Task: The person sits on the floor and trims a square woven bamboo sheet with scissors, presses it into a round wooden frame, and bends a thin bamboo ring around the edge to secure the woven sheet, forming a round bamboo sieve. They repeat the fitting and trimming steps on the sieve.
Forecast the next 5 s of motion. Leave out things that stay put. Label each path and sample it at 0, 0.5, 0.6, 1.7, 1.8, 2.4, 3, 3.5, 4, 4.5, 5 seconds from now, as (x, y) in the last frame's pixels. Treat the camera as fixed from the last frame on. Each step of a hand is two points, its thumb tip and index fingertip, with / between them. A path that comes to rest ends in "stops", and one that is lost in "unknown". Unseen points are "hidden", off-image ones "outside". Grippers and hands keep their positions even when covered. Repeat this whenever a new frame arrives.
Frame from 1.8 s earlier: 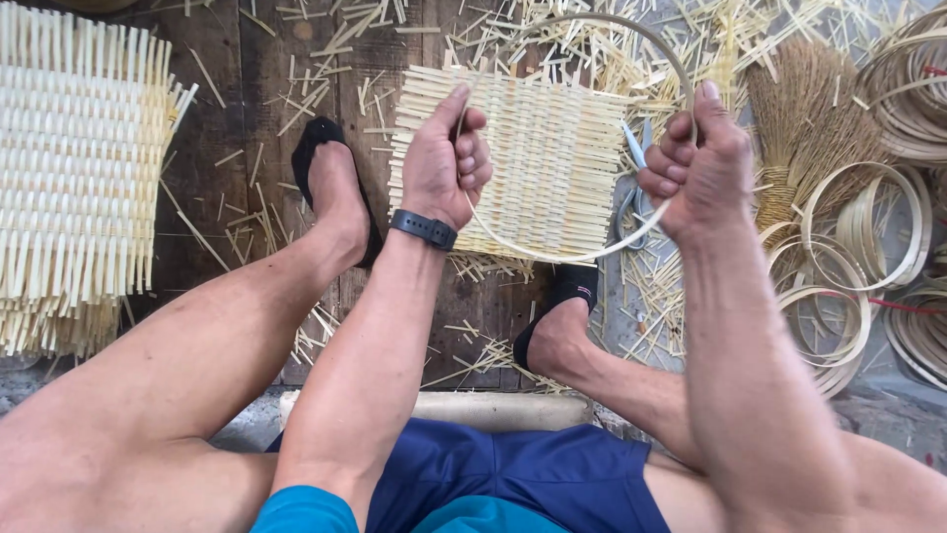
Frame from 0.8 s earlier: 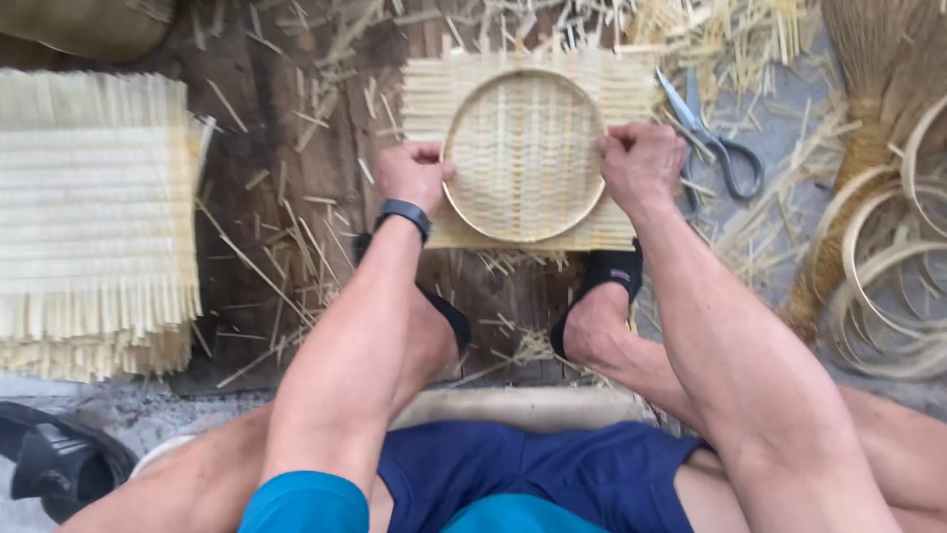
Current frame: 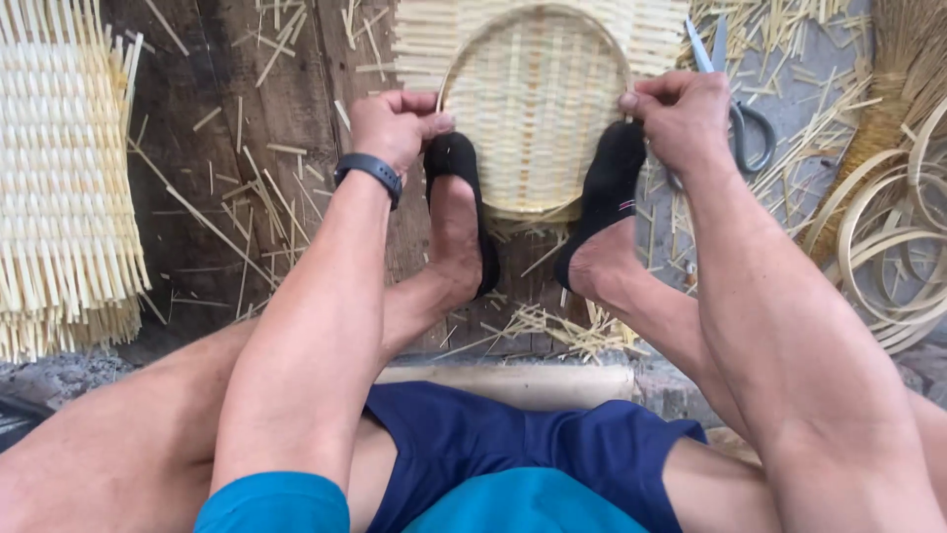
thin bamboo ring: (536, 110) (536, 121) (538, 125) (571, 75) (542, 127) (560, 67) (545, 110) (572, 117) (564, 123) (560, 132) (559, 123)
woven bamboo sheet: (536, 107) (532, 104) (531, 100) (609, 44) (573, 113) (640, 21) (588, 73) (621, 80) (618, 90) (614, 94) (610, 85)
round wooden mold with handle: hidden hidden hidden (575, 74) (542, 123) (563, 68) (548, 109) (573, 117) (567, 124) (563, 131) (562, 123)
large metal scissors: (725, 104) (725, 104) (725, 104) (725, 104) (725, 104) (740, 186) (723, 128) (695, 74) (674, 79) (655, 93) (671, 96)
left hand: (447, 118)/(437, 100) (529, 23)/outside (528, 18)/(527, 6) (543, 140)/(577, 108) (491, 195)/(527, 175) (583, 129)/(583, 55) (576, 166)/(568, 56) (584, 176)/(598, 69) (557, 185)/(600, 115) (561, 169)/(558, 64) (542, 171)/(589, 84)
right hand: (630, 104)/(639, 96) (478, 193)/(470, 143) (486, 205)/(477, 148) (781, 156)/(780, 156) (722, 190)/(739, 169) (704, 250)/(710, 234) (675, 166)/(707, 172) (676, 111)/(706, 106) (679, 111)/(704, 116) (658, 133)/(690, 134) (690, 124)/(707, 135)

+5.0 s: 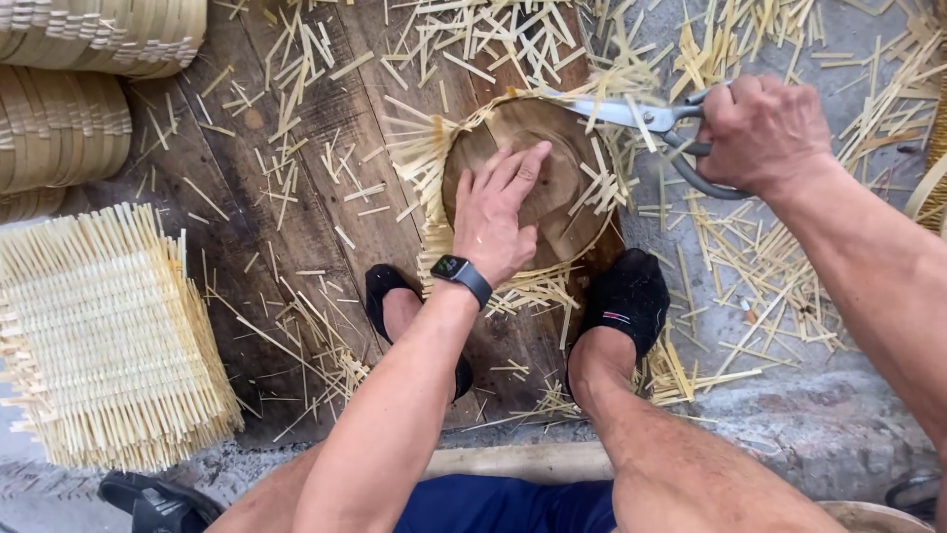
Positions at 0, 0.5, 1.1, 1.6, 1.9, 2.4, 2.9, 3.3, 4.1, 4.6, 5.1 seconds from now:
thin bamboo ring: (530, 184) (547, 207) (517, 189) (526, 197) (515, 196) (532, 203) (532, 215) (536, 203) (542, 224) (535, 172) (498, 220)
woven bamboo sheet: (524, 187) (538, 204) (511, 184) (525, 190) (515, 191) (532, 203) hidden hidden hidden hidden hidden
round wooden mold with handle: (533, 182) (549, 208) (519, 187) (527, 197) (519, 195) (538, 206) (537, 216) (543, 209) (549, 221) (541, 168) (512, 219)
large metal scissors: (660, 118) (625, 126) (644, 118) (613, 127) (644, 128) (616, 131) (625, 131) (767, 70) stops
left hand: (527, 228)/(548, 142) (522, 242)/(591, 194) (543, 241)/(549, 223) (532, 264)/(525, 254) (542, 228)/(509, 152) (521, 244)/(579, 175) (522, 259)/(590, 226) (575, 125)/(557, 107) (483, 195)/(475, 188) (510, 228)/(516, 224) (444, 221)/(445, 183)
right hand: (714, 122)/(741, 129) (667, 141)/(705, 103) (701, 120)/(731, 120) (645, 138)/(688, 111) (685, 127)/(725, 116) (670, 147)/(703, 112) (691, 142)/(713, 131) (658, 182)/(675, 165) (633, 225)/(642, 221) (622, 203)/(621, 202) (509, 256)/(576, 168)

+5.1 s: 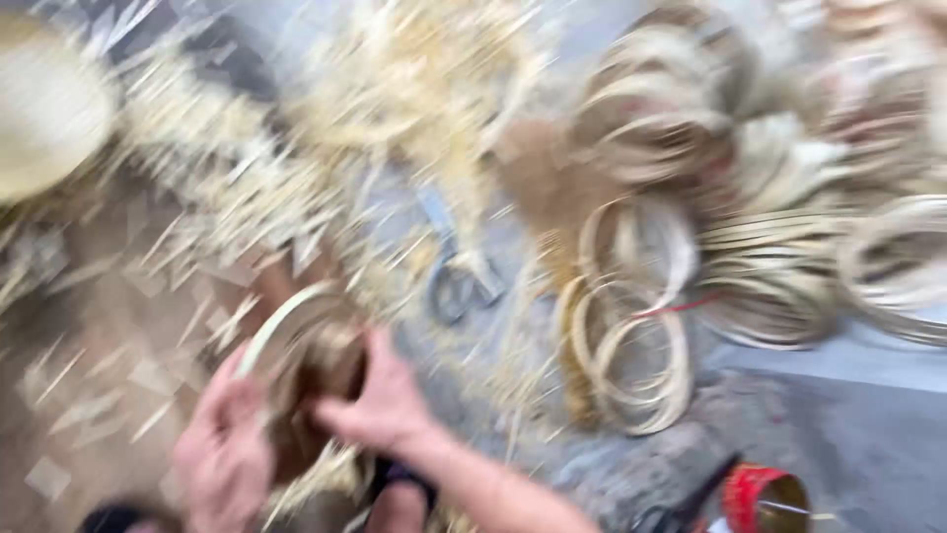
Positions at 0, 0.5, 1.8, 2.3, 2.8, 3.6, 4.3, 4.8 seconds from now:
thin bamboo ring: (303, 370) (312, 378) (48, 159) (48, 159) (48, 159) (48, 159) (48, 159) hidden
woven bamboo sheet: hidden (315, 377) (48, 159) (48, 159) (48, 159) (48, 159) (48, 159) hidden
round wooden mold with handle: (315, 373) (494, 344) (409, 361) (321, 357) (314, 359) hidden hidden hidden
woven bamboo sheet: outside outside outside outside outside (319, 353) (308, 372) (308, 372)
thin bamboo ring: hidden hidden hidden hidden hidden (676, 258) (561, 260) (321, 391)
left hand: (247, 386)/(245, 352) (302, 336)/(267, 322) (297, 273)/(298, 290) outside outside (250, 393)/(248, 373) (232, 319)/(273, 313) (198, 346)/(254, 330)
right hand: (317, 404)/(364, 324) (519, 344)/(510, 320) (470, 352)/(428, 331) (380, 360)/(380, 346) (436, 320)/(403, 334) (411, 347)/(421, 332) (513, 334)/(513, 338) (430, 278)/(428, 293)

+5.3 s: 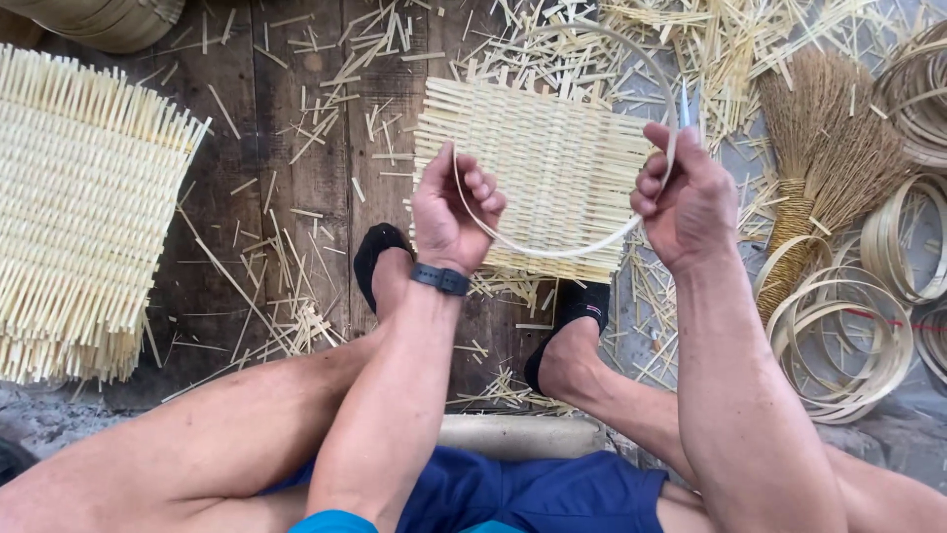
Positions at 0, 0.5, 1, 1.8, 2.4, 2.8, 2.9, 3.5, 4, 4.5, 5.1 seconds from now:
woven bamboo sheet: (533, 178) (533, 178) (533, 178) (533, 178) (512, 174) (520, 188) (518, 165) (518, 189) (513, 173) (525, 180) (502, 175)
thin bamboo ring: (565, 139) (520, 180) (527, 182) (524, 181) (511, 189) (514, 210) (514, 178) (517, 199) (510, 177) (522, 183) (502, 175)
left hand: (437, 137)/(458, 175) (442, 161)/(438, 152) (453, 184)/(443, 181) (451, 178)/(442, 170) (511, 134)/(507, 118) (504, 134)/(507, 132) (507, 125)/(500, 130) (517, 109)/(521, 121) (514, 75)/(494, 103) (499, 96)/(481, 118) (490, 252)/(482, 210)
right hand: (689, 125)/(650, 136) (594, 186)/(601, 167) (598, 180)/(605, 173) (595, 182)/(601, 180) (458, 279)/(474, 206) (458, 275)/(468, 206) (465, 263)/(470, 203) (550, 117)/(550, 122) (717, 116)/(706, 125) unknown

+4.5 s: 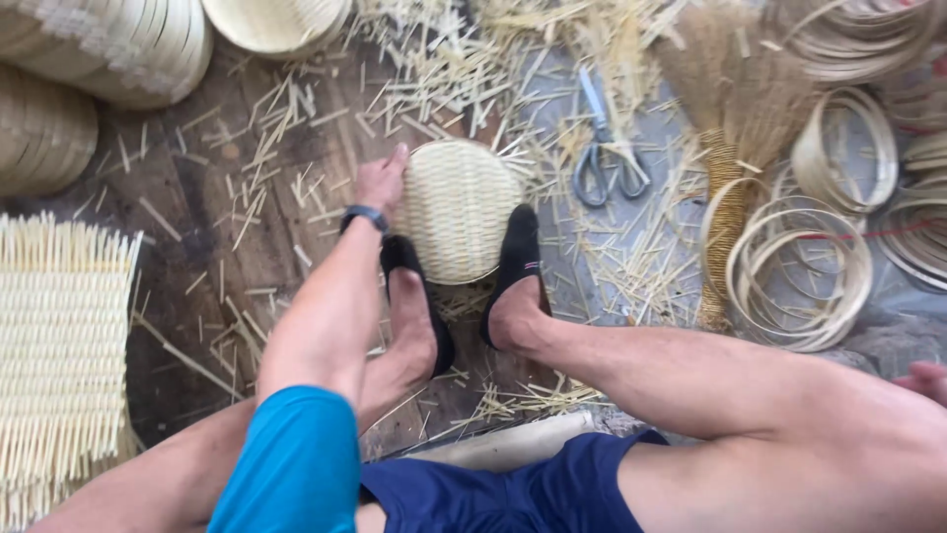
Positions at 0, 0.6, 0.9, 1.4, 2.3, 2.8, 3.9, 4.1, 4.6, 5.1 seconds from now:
round wooden mold with handle: hidden (423, 216) (433, 220) (432, 209) (446, 228) (458, 228) (447, 234) (448, 238) (456, 255) (449, 250)
large metal scissors: (604, 142) (604, 142) (604, 142) (604, 142) (537, 211) (517, 187) (513, 187) (532, 198) (513, 206) (514, 202)
woven bamboo sheet: (460, 209) (423, 216) (433, 220) (432, 209) (447, 228) (456, 231) (438, 237) (441, 238) (448, 252) (442, 245)
thin bamboo ring: (460, 212) (423, 216) (433, 220) (432, 209) (446, 228) (456, 228) (447, 234) (448, 238) (456, 255) (449, 250)
left hand: (408, 145)/(402, 167) (433, 288)/(412, 253) (471, 240)/(425, 184) (477, 235)/(418, 175) (465, 253)/(421, 198) (462, 262)/(444, 196) (482, 258)/(432, 196) (481, 273)/(447, 202) (469, 305)/(479, 227) (466, 281)/(434, 208)

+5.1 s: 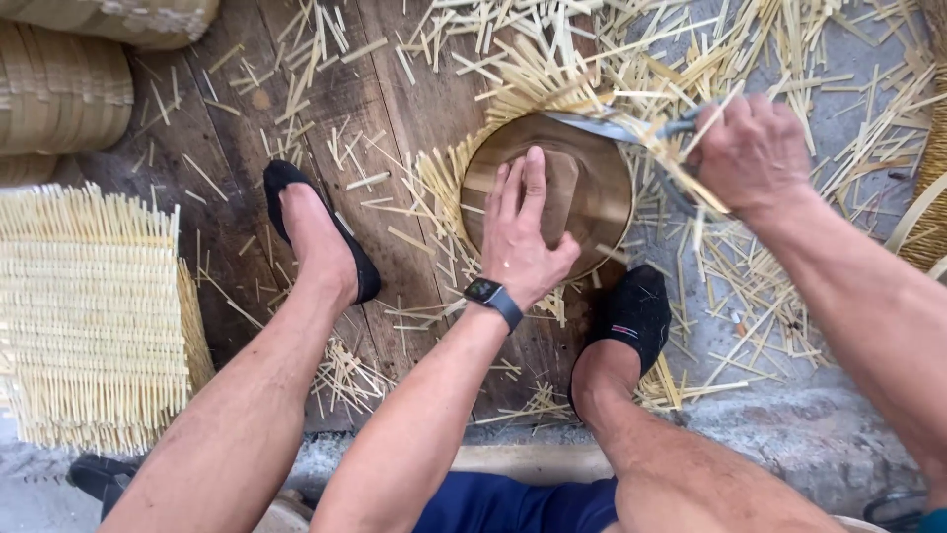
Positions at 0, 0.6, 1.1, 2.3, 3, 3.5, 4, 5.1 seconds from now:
round wooden mold with handle: (546, 195) (552, 207) (537, 188) (552, 211) (571, 209) (575, 188) (563, 174) (743, 225)
large metal scissors: (651, 136) (645, 141) (646, 130) (828, 76) stops
woven bamboo sheet: (537, 188) (550, 200) (537, 184) hidden hidden hidden hidden (497, 99)
thin bamboo ring: (546, 195) (552, 207) (537, 188) (552, 211) (571, 209) (575, 188) (558, 171) (497, 99)
left hand: (562, 234)/(533, 142) (535, 245)/(588, 168) (580, 234)/(573, 188) (536, 120)/(522, 122) (498, 184)/(491, 185) (494, 210)/(506, 206) (513, 238)/(503, 222) (507, 194)/(521, 167)
right hand: (700, 130)/(729, 132) (692, 150)/(728, 134) (701, 140)/(728, 137) (732, 165)/(762, 144) (649, 222)/(651, 217) (659, 226)/(650, 222) (635, 227)/(659, 201) (786, 222)/(745, 212)

